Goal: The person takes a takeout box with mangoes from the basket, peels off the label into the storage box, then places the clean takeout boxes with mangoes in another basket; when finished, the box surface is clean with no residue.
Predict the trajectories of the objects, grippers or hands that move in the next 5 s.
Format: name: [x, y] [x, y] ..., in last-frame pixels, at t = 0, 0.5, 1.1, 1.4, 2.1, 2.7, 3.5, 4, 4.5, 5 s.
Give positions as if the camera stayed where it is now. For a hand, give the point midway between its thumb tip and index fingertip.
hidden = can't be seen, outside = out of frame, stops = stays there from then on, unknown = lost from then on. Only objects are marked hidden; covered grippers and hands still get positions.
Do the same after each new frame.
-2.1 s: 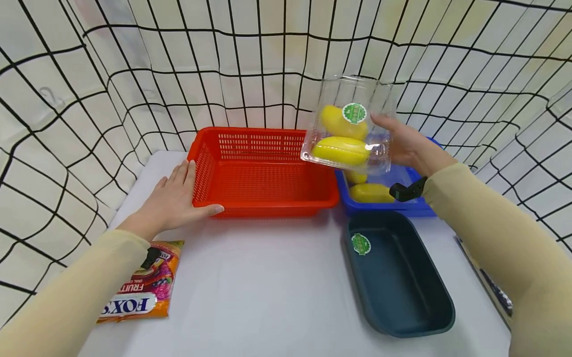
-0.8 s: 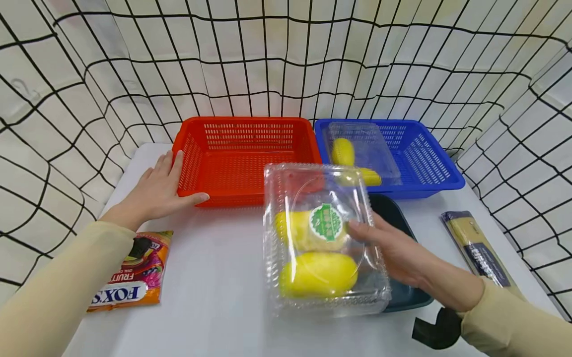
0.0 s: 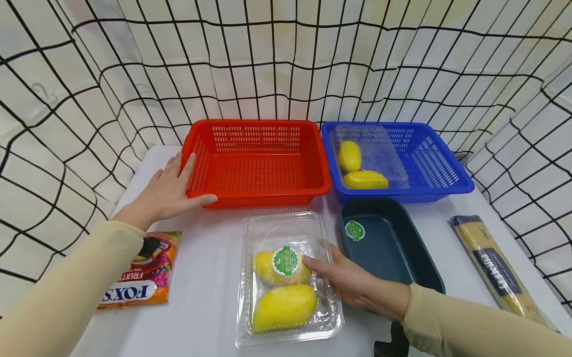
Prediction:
clear takeout box with mangoes: [288, 279] [289, 278] [289, 278] [290, 278] [289, 277] [287, 267] [285, 265] [284, 262] stops
round green label sticker: [286, 262] [288, 260] [288, 260] [289, 260] [285, 257] [282, 251] stops
left hand: [195, 175] [194, 174] [271, 232] [273, 235] [259, 240] [255, 242] [257, 251] [255, 255] unknown
right hand: [300, 246] [302, 249] [302, 249] [302, 248] [296, 246] [289, 260] [289, 260] [293, 256] [290, 252] [263, 252]

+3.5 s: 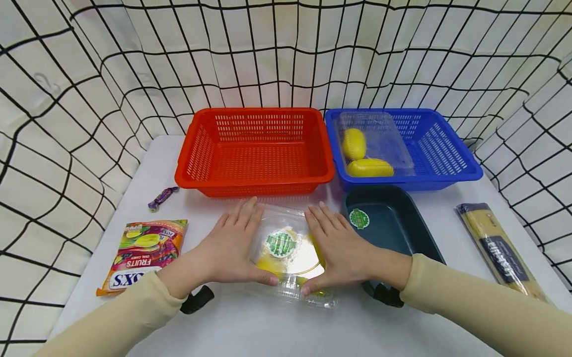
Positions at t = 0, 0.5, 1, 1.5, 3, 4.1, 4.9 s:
round green label sticker: [282, 244] [283, 243] [283, 242] [281, 241] [283, 244] [353, 212] [369, 238]
right hand: [292, 249] [296, 245] [293, 242] [267, 241] [263, 242] [348, 203] [361, 231]

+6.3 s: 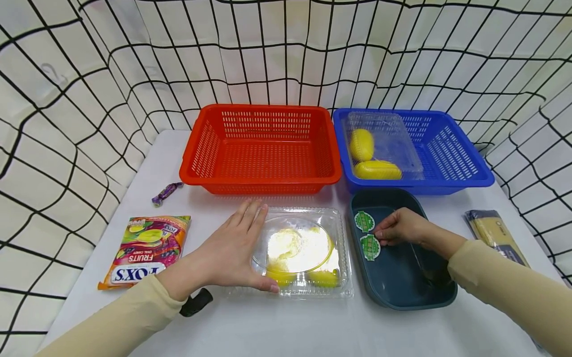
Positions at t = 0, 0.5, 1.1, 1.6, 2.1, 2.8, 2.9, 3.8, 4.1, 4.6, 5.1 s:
clear takeout box with mangoes: hidden [290, 251] [291, 250] [291, 250] [292, 250] [292, 257] [292, 258] [290, 257] [288, 260] [285, 258] [282, 259]
right hand: [363, 235] [365, 226] [346, 210] [312, 220] [299, 245] [299, 243] [299, 238] [296, 225] [295, 227] stops

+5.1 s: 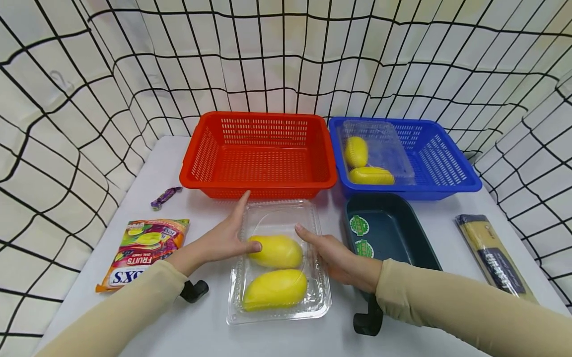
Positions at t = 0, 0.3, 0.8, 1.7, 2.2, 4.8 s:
clear takeout box with mangoes: [279, 261] [280, 261] [280, 260] [281, 261] [302, 257] [448, 141]
left hand: [247, 216] [246, 214] [222, 189] [200, 163] stops
right hand: [292, 234] [290, 233] [291, 233] [288, 237] [313, 230] [459, 128]

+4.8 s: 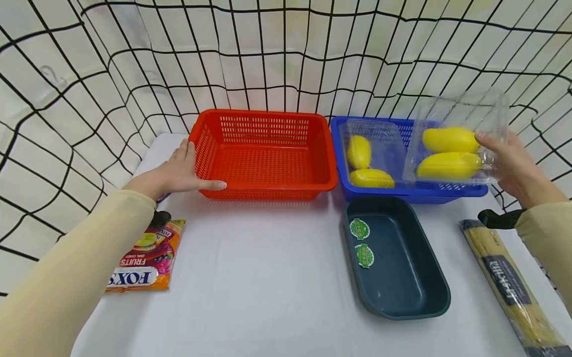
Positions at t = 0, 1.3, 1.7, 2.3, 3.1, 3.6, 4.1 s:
clear takeout box with mangoes: [454, 142] [442, 152] [439, 152] stops
right hand: [466, 128] [471, 136] [461, 137] [457, 138] [450, 139] [456, 138] [440, 132]

